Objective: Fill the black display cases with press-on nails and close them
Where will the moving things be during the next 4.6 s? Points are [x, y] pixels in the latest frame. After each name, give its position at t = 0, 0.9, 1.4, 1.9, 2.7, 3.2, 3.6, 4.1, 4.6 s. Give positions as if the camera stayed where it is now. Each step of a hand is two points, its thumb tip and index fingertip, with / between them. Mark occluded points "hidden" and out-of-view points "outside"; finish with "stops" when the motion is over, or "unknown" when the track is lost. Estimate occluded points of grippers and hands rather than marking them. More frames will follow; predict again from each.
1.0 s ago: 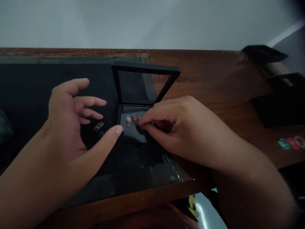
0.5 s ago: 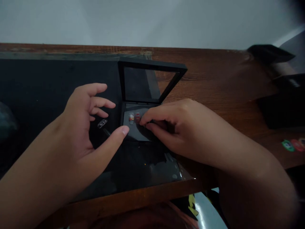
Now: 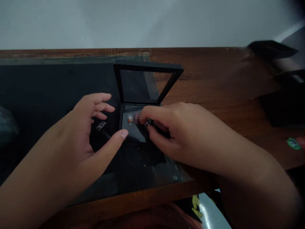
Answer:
translucent press-on nail with red dot: hidden [145, 118] [144, 115] [139, 108] [135, 110] [137, 108] [137, 110] [130, 117] [131, 124]
dark press-on nail with white decorations: [149, 122] [155, 114] stops
left hand: [120, 131]/[110, 98] [121, 132]/[113, 104] unknown
right hand: [153, 126]/[142, 127] [155, 119]/[147, 120] [152, 121]/[148, 127] [150, 117]/[147, 120] [144, 112]/[140, 112] [146, 110]/[142, 113] [147, 109]/[143, 114] [139, 112]/[128, 123] [140, 114]/[128, 125]

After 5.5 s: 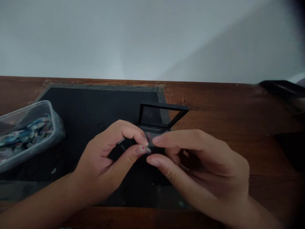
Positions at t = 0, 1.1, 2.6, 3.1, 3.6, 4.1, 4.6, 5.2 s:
left hand: [144, 143]/[145, 147] [145, 140]/[145, 151] [154, 147]/[150, 157] [162, 145]/[148, 160] [157, 145]/[147, 162] [156, 146]/[142, 171] [156, 144]/[143, 171] [155, 147]/[141, 171]
right hand: [148, 152]/[149, 145] [157, 148]/[143, 158] [156, 154]/[147, 162] [156, 153]/[147, 161] [153, 152]/[151, 168] [154, 161]/[141, 167] [146, 161]/[147, 156] [150, 160]/[140, 158]

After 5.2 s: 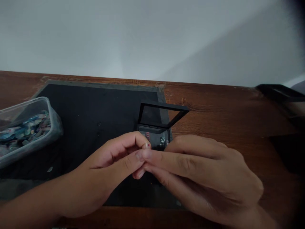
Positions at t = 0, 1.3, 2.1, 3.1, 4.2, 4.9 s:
translucent press-on nail with red dot: [146, 148] [147, 155] [143, 153] [143, 151] [149, 153] [148, 148]
left hand: [154, 147]/[141, 171] [155, 153]/[142, 173] [162, 154]/[143, 170] [157, 158]/[147, 166] [153, 152]/[153, 174] [151, 151]/[144, 180]
right hand: [149, 160]/[139, 158] [149, 158]/[148, 136] [147, 163]/[146, 170] [154, 157]/[134, 162] [153, 158]/[142, 166] [153, 149]/[152, 141]

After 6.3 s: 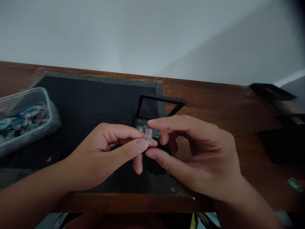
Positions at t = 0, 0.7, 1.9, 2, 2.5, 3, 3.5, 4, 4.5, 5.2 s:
translucent press-on nail with red dot: [148, 135] [147, 132] [149, 131] [148, 132] [148, 135] [120, 164] [120, 164] [121, 163] [132, 158] [147, 145]
left hand: [150, 140]/[144, 169] [146, 139]/[142, 156] [152, 146]/[155, 151] [153, 147]/[156, 149] [157, 146]/[149, 151] [141, 124]/[135, 138] [116, 100]/[125, 105] [117, 158]/[119, 159] [126, 156]/[124, 160] [146, 147]/[151, 138]
right hand: [147, 146]/[144, 130] [150, 140]/[150, 146] [148, 147]/[147, 150] [150, 147]/[149, 156] [150, 149]/[156, 159] [187, 119]/[198, 123] [197, 108]/[199, 106] [185, 110]/[189, 106] [161, 128]/[163, 125] [150, 149]/[146, 151]

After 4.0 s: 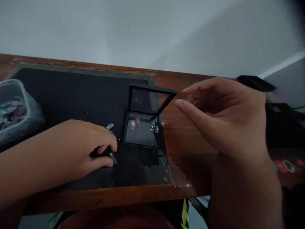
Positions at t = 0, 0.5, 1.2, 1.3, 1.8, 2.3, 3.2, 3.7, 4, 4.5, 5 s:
translucent press-on nail with red dot: [113, 158] [123, 152] [136, 137] [137, 138] [137, 138] [138, 140] [145, 129] stops
long patterned pink press-on nail: [110, 127] [110, 127] hidden hidden hidden hidden hidden [109, 124] [126, 122] [131, 132] [133, 136]
left hand: [110, 154]/[112, 154] [118, 150]/[116, 154] [137, 140]/[142, 130] [136, 140]/[142, 128] [135, 137]/[141, 129] [134, 138]/[142, 128] [113, 123]/[112, 115] [107, 121]/[107, 125] [120, 119]/[122, 123] [129, 130]/[132, 127] [130, 133]/[130, 134]
right hand: [176, 101]/[180, 97] [152, 120]/[154, 117] [141, 141]/[137, 143] [141, 141]/[137, 144] [142, 141]/[138, 153] [143, 143]/[140, 154] [152, 131]/[151, 138] [147, 126]/[149, 123] [144, 129]/[144, 127] [144, 129]/[154, 120] [145, 133]/[141, 131]

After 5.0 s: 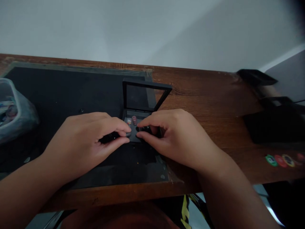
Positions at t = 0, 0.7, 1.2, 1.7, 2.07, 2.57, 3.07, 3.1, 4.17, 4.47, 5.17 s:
long patterned pink press-on nail: [129, 134] [133, 139] [129, 137] stops
plain grey press-on nail: [109, 134] [109, 134] [109, 134] [109, 134] [107, 136] [108, 137] [105, 132] [105, 131] [127, 138] [135, 141] [140, 137]
left hand: [126, 131]/[126, 133] [127, 136]/[132, 137] [119, 138]/[121, 142] [100, 129]/[108, 126] [103, 135]/[95, 140] [103, 138]/[110, 133] unknown
right hand: [142, 131]/[137, 129] [140, 126]/[137, 121] [139, 135]/[139, 132] [143, 118]/[149, 121] [149, 119]/[147, 124] [147, 119]/[145, 122] [147, 124]/[141, 125] [146, 126]/[140, 126] [132, 147]/[115, 145] [140, 143]/[127, 135] [146, 139]/[136, 134]

